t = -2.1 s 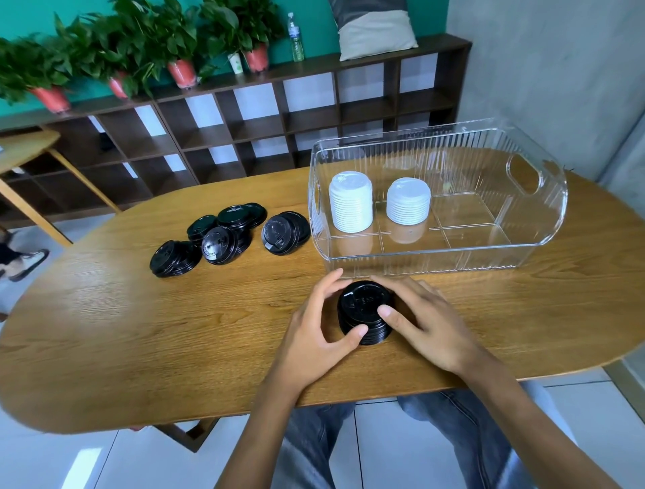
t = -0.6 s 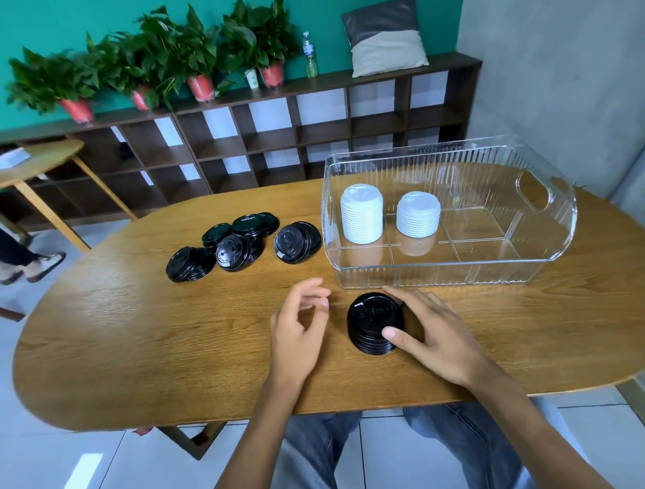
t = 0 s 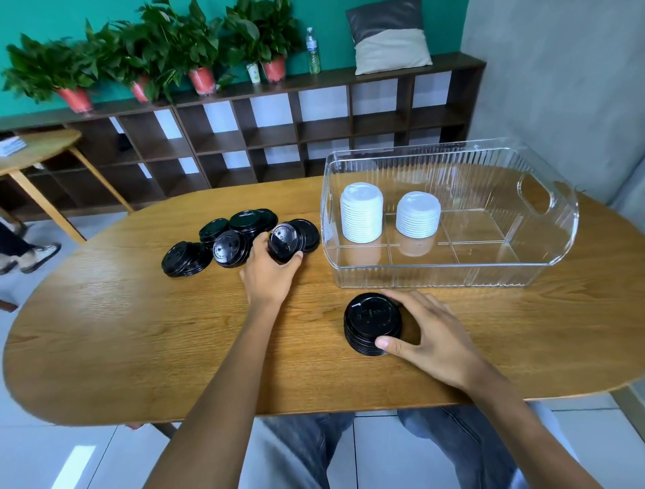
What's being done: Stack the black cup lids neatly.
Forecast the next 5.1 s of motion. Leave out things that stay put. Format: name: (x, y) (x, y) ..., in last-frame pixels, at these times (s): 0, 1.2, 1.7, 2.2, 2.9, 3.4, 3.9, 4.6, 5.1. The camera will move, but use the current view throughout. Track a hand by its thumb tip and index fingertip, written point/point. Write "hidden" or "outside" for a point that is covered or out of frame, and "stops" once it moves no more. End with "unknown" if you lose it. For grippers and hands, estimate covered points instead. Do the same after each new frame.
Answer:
black cup lid: (284, 242) (300, 307) (351, 306) (371, 310) (374, 315) stops
black cup lid: (306, 235) (306, 235) (306, 235) (306, 235) (306, 235) (306, 235) (306, 235) (292, 252) (315, 322)
left hand: (299, 251)/(264, 233) (309, 316)/(278, 268) (345, 319)/(315, 273) (366, 330)/(349, 277) (377, 337)/(358, 279) (379, 339)/(359, 278) (299, 268)/(287, 248) (310, 265)/(268, 236) (329, 342)/(306, 278)
right hand: (377, 340)/(378, 289) (378, 338)/(377, 291) (390, 323)/(384, 284) (401, 309)/(386, 286) (402, 316)/(382, 291) (403, 315)/(382, 294) (407, 304)/(388, 284) stops

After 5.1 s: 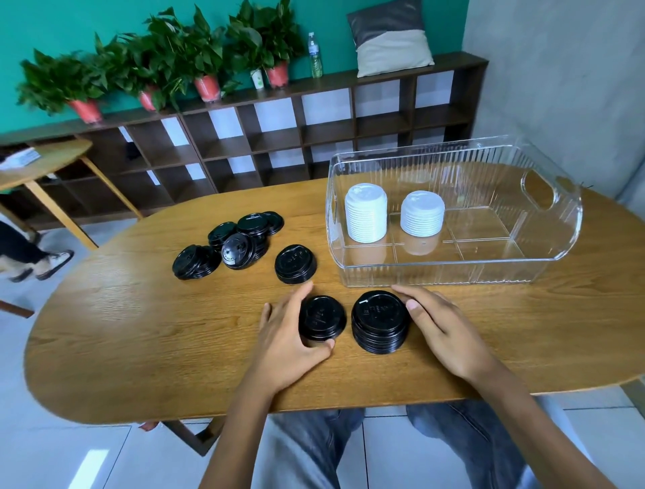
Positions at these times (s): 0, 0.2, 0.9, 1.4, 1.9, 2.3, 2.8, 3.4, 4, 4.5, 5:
black cup lid: (322, 318) (322, 318) (341, 301) (382, 309) stops
black cup lid: (295, 262) (295, 262) (295, 262) (295, 262) (295, 262) (295, 262) (295, 262) (295, 263) (296, 271) (319, 318) (319, 318)
left hand: (336, 340)/(312, 277) (339, 332)/(303, 274) (342, 323)/(302, 275) (382, 332)/(357, 275) (384, 332)/(360, 278) (385, 334)/(360, 279) (384, 335)/(367, 284) (305, 267)/(273, 249) (308, 282)/(273, 258) (309, 329)/(294, 280) (320, 326)/(295, 278)
right hand: (410, 303)/(392, 289) (410, 302)/(392, 288) (413, 296)/(391, 289) (406, 301)/(390, 290) (406, 300)/(387, 292) (402, 304)/(387, 290) (403, 304)/(384, 286) (397, 316)/(387, 283) stops

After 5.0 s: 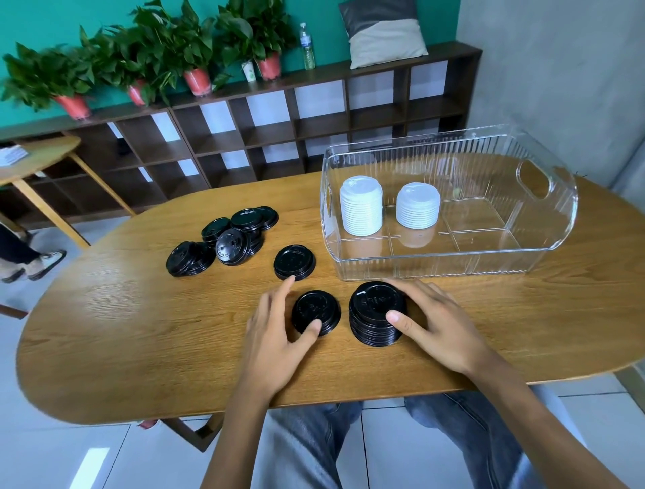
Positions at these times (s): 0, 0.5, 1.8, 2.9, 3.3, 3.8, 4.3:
black cup lid: (315, 313) (318, 311) (362, 295) (377, 301) stops
left hand: (316, 320)/(290, 273) (325, 321)/(295, 275) (361, 317)/(328, 265) (383, 323)/(354, 269) (383, 325)/(362, 273) (299, 278)/(279, 254) (303, 258)/(273, 242)
right hand: (389, 311)/(382, 280) (387, 310)/(382, 280) (409, 294)/(389, 274) (398, 294)/(382, 278) (398, 297)/(383, 279) (404, 296)/(388, 273) (399, 302)/(385, 277)

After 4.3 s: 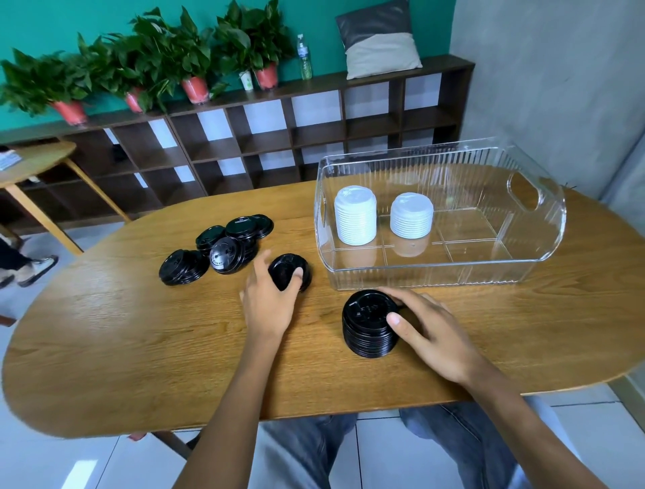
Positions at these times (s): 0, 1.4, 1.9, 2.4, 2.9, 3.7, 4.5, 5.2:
black cup lid: (288, 272) (359, 306) (370, 310) (363, 307) (367, 312) (364, 306) (369, 310) (370, 311)
left hand: (297, 267)/(267, 251) (364, 325)/(331, 273) (378, 329)/(346, 277) (356, 326)/(339, 280) (348, 327)/(334, 284) (357, 325)/(341, 284) (376, 335)/(352, 288) (373, 330)/(352, 291)
right hand: (392, 313)/(378, 287) (403, 302)/(381, 288) (394, 305)/(379, 290) (392, 309)/(379, 290) (400, 301)/(378, 292) (394, 306)/(379, 293) (400, 302)/(377, 297) (400, 301)/(379, 305)

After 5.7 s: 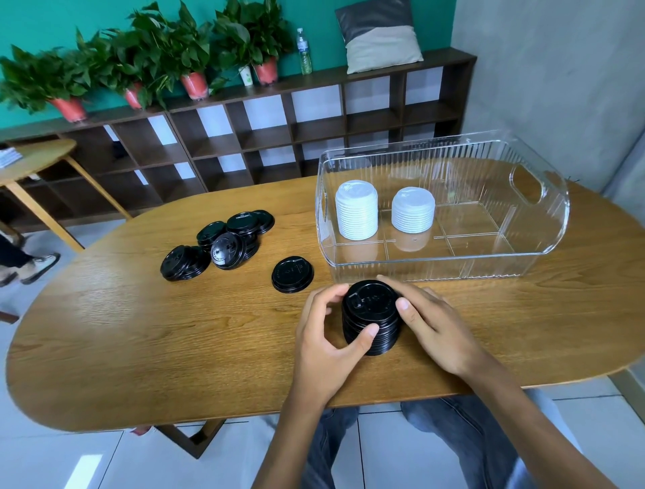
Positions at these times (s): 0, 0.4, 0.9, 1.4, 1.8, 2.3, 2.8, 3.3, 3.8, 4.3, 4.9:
black cup lid: (292, 274) (292, 274) (292, 274) (292, 274) (299, 277) (304, 286) (308, 288) (314, 285) (372, 304) stops
left hand: (371, 322)/(347, 285) (371, 326)/(352, 283) (373, 332)/(358, 288) (334, 304)/(322, 273) (311, 282)/(279, 249) (316, 297)/(295, 251) (318, 297)/(297, 250) (321, 301)/(273, 263) (381, 325)/(344, 271) (383, 331)/(352, 275) (384, 314)/(354, 271)
right hand: (399, 298)/(379, 276) (396, 302)/(376, 283) (393, 307)/(378, 295) (394, 304)/(379, 285) (395, 304)/(380, 283) (393, 307)/(379, 287) stops

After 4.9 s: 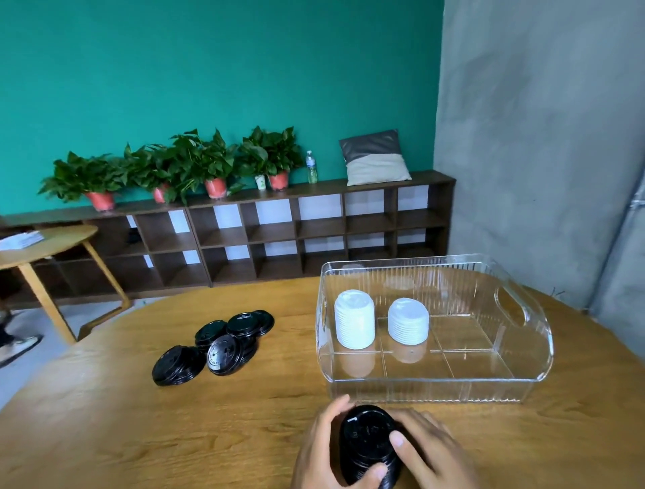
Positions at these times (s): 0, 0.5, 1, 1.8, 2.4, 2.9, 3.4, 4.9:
black cup lid: (224, 354) (224, 354) (224, 354) (242, 373) (290, 429) (291, 423) (369, 429) (370, 431)
left hand: (383, 445)/(352, 389) (381, 436)/(354, 385) (292, 402)/(277, 378) (256, 385)/(222, 351) (305, 444)/(280, 377) (298, 445)/(276, 381) (372, 457)/(349, 389) (381, 465)/(356, 403)
right hand: (395, 430)/(375, 412) (389, 428)/(373, 400) (400, 428)/(377, 407) (394, 429)/(376, 409) (398, 431)/(377, 414) (397, 432)/(378, 413) (405, 419)/(379, 410) (397, 425)/(378, 411)

